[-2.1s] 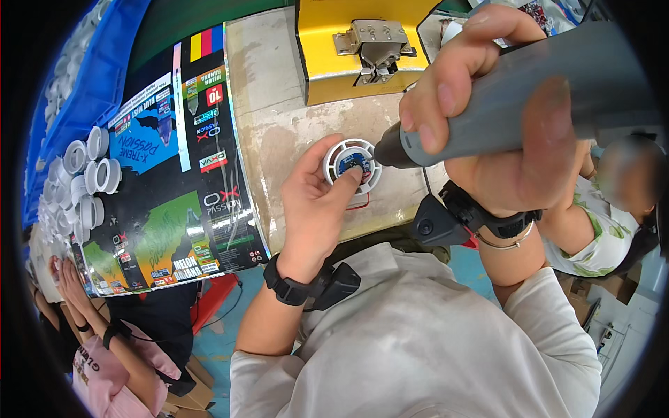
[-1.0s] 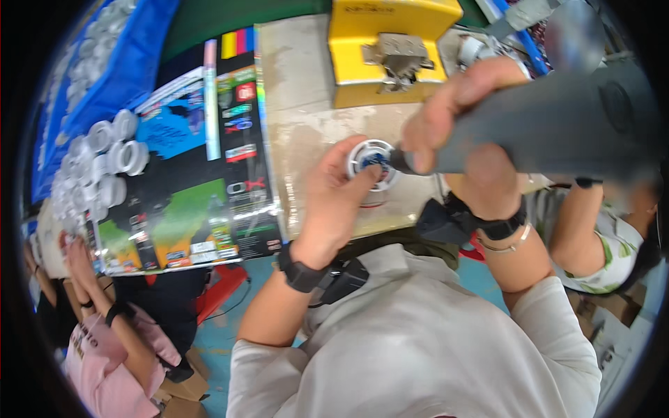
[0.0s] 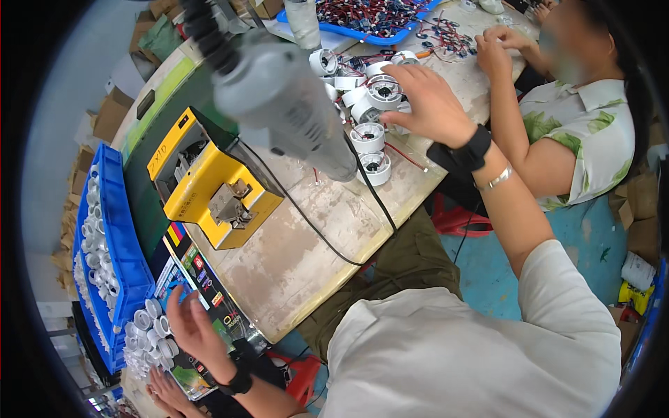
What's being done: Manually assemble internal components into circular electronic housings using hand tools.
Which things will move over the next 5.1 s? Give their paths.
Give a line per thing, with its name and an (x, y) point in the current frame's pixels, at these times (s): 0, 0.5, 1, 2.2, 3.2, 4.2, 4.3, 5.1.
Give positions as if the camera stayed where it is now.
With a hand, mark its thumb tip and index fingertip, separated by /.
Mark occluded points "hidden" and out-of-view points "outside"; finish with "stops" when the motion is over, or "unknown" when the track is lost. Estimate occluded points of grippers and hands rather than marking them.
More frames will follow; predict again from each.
white round housing with wired circuit board: (384, 92) (414, 310) (339, 308) (345, 299) (304, 298) (316, 304) (315, 305) (302, 304)
left hand: (192, 304)/(176, 290) (320, 319)/(349, 282) (302, 282)/(349, 253) (328, 273)/(373, 261) (271, 300)/(321, 257) (313, 302)/(338, 266) (327, 304)/(337, 266) (299, 322)/(320, 267)
right hand: (389, 104)/(393, 73) (453, 321)/(405, 273) (377, 296)/(373, 281) (384, 296)/(381, 297) (374, 293)/(369, 281) (362, 293)/(356, 290) (363, 295)/(358, 293) (360, 312)/(358, 306)

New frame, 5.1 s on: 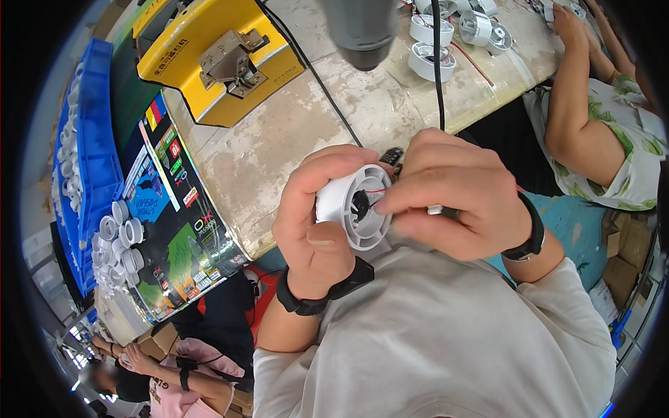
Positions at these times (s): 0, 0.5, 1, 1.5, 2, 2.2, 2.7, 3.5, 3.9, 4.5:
white round housing with wired circuit board: (354, 207) (359, 204) (342, 202) (344, 175) (331, 196) (339, 209) (343, 207) (343, 196) (343, 196) (340, 182)
left hand: (317, 241)/(354, 157) (375, 245)/(359, 157) (306, 247)/(335, 148) (379, 240)/(328, 148) (325, 267)/(306, 145) (371, 285)/(318, 163) (376, 296)/(320, 162) (286, 241)/(325, 136) (395, 280)/(315, 161) (392, 205)/(313, 146)
right hand: (397, 236)/(402, 228) (386, 208)/(386, 204) (381, 224)/(384, 211) (407, 197)/(400, 181) (375, 213)/(365, 195) (389, 213)/(374, 202) (392, 214)/(377, 205) (369, 185)/(369, 175) (369, 191)/(379, 177) (377, 197)/(372, 154)

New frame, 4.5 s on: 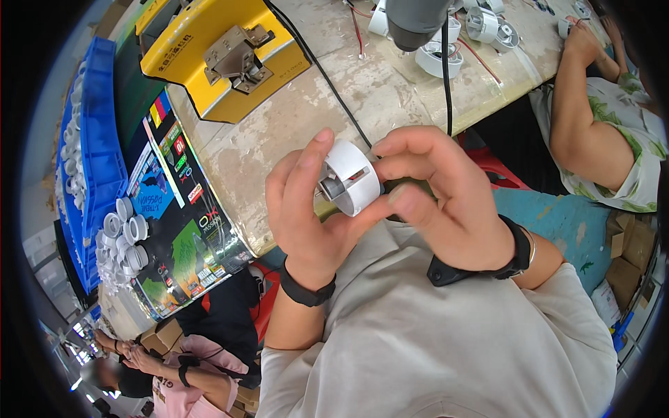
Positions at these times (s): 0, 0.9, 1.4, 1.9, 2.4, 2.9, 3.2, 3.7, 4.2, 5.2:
white round housing with wired circuit board: (348, 179) (351, 178) (351, 174) (367, 147) (357, 156) (345, 153) (358, 145) (371, 136) (319, 145) (378, 202)
left hand: (400, 202)/(320, 143) (358, 157)/(314, 127) (356, 159)/(323, 120) (393, 204)/(329, 131) (359, 161)/(348, 135) (358, 168)/(332, 148) (371, 174)/(336, 148) (381, 170)/(360, 136) (283, 157)/(307, 133) (379, 239)/(385, 217)
right hand: (384, 195)/(380, 151) (359, 172)/(348, 151) (367, 172)/(346, 153) (401, 142)/(393, 140) (391, 160)/(374, 160) (400, 153)/(397, 148) (387, 153)/(379, 134) (400, 147)/(400, 127) (360, 160)/(358, 139) (379, 178)/(356, 147)

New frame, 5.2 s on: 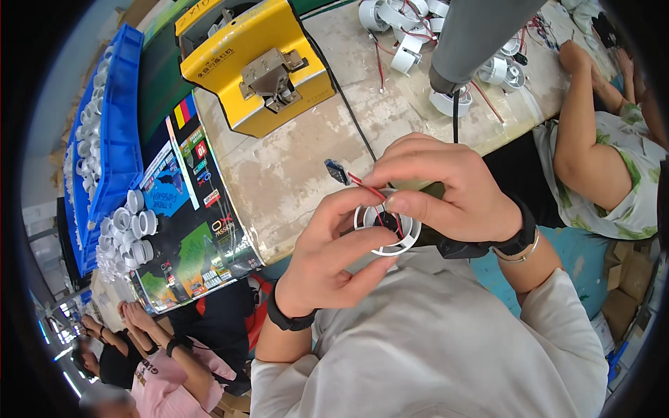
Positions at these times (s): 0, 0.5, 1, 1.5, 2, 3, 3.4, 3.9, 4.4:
white round housing with wired circuit board: (388, 223) (387, 222) (370, 222) (380, 222) (372, 215) (383, 223) stops
left hand: (384, 257)/(392, 237) (383, 252)/(377, 220) (380, 261)/(349, 184) (387, 261)/(367, 185) (373, 252)/(353, 177) (392, 269)/(370, 189) (395, 252)/(377, 188) (392, 252)/(378, 190) (383, 243)/(371, 188)
right hand: (391, 202)/(374, 174) (388, 204)/(377, 166) (396, 230)/(384, 185) (405, 233)/(379, 215) (418, 233)/(412, 216) (404, 245)/(409, 226) (403, 236)/(405, 216) (403, 236)/(406, 217) (401, 236)/(396, 216)

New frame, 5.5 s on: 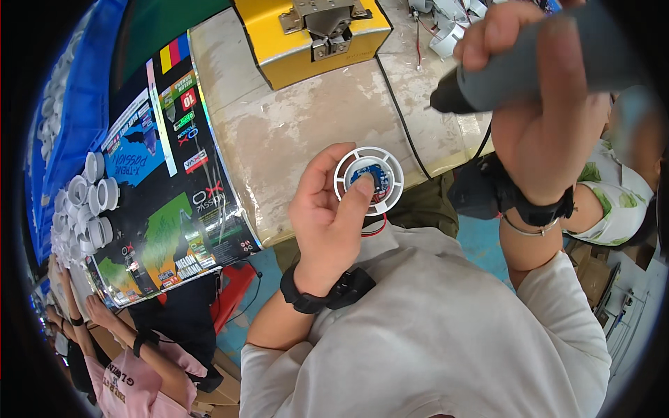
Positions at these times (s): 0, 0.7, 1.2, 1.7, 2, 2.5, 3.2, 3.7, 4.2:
gray electric screwdriver: (544, 63) (603, 47) (603, 47) (541, 26) outside outside outside (531, 57) (519, 59)
white round housing with wired circuit board: (368, 181) (393, 185) (406, 194) (368, 177) (345, 166) (351, 173) (346, 165) (342, 150) (348, 151)
left hand: (364, 183)/(349, 148) (400, 198)/(372, 137) (416, 207)/(398, 149) (369, 179)/(351, 136) (345, 170)/(327, 134) (352, 178)/(335, 138) (347, 168)/(328, 133) (343, 149)/(324, 121) (349, 150)/(329, 123)
right hand: (584, 39)/outside (421, 214)/(419, 180) (442, 213)/(447, 191) (564, 111)/outside unknown

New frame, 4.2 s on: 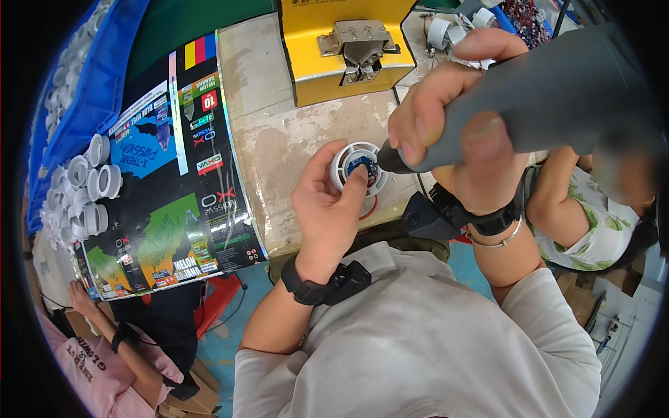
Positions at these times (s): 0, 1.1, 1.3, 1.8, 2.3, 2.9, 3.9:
gray electric screwdriver: (523, 102) outside stops
white round housing with wired circuit board: (360, 170) (140, 186) (149, 175) (149, 175) (149, 175) (149, 175) hidden
white round housing with wired circuit board: hidden (581, 115) (581, 115) (602, 158) (460, 223) (456, 212) (462, 214)
left hand: (361, 170)/(344, 142) (131, 182)/(116, 170) (131, 165)/(109, 146) (368, 207)/(362, 177) (418, 178)/(440, 189) (423, 188)/(428, 182) (443, 209)/(427, 175)
right hand: (528, 145)/(470, 24) (551, 147)/(568, 137) (521, 117)/(536, 103) (558, 152)/(572, 138) (448, 226)/(453, 197) (448, 225)/(456, 188) (465, 200)/(460, 187)

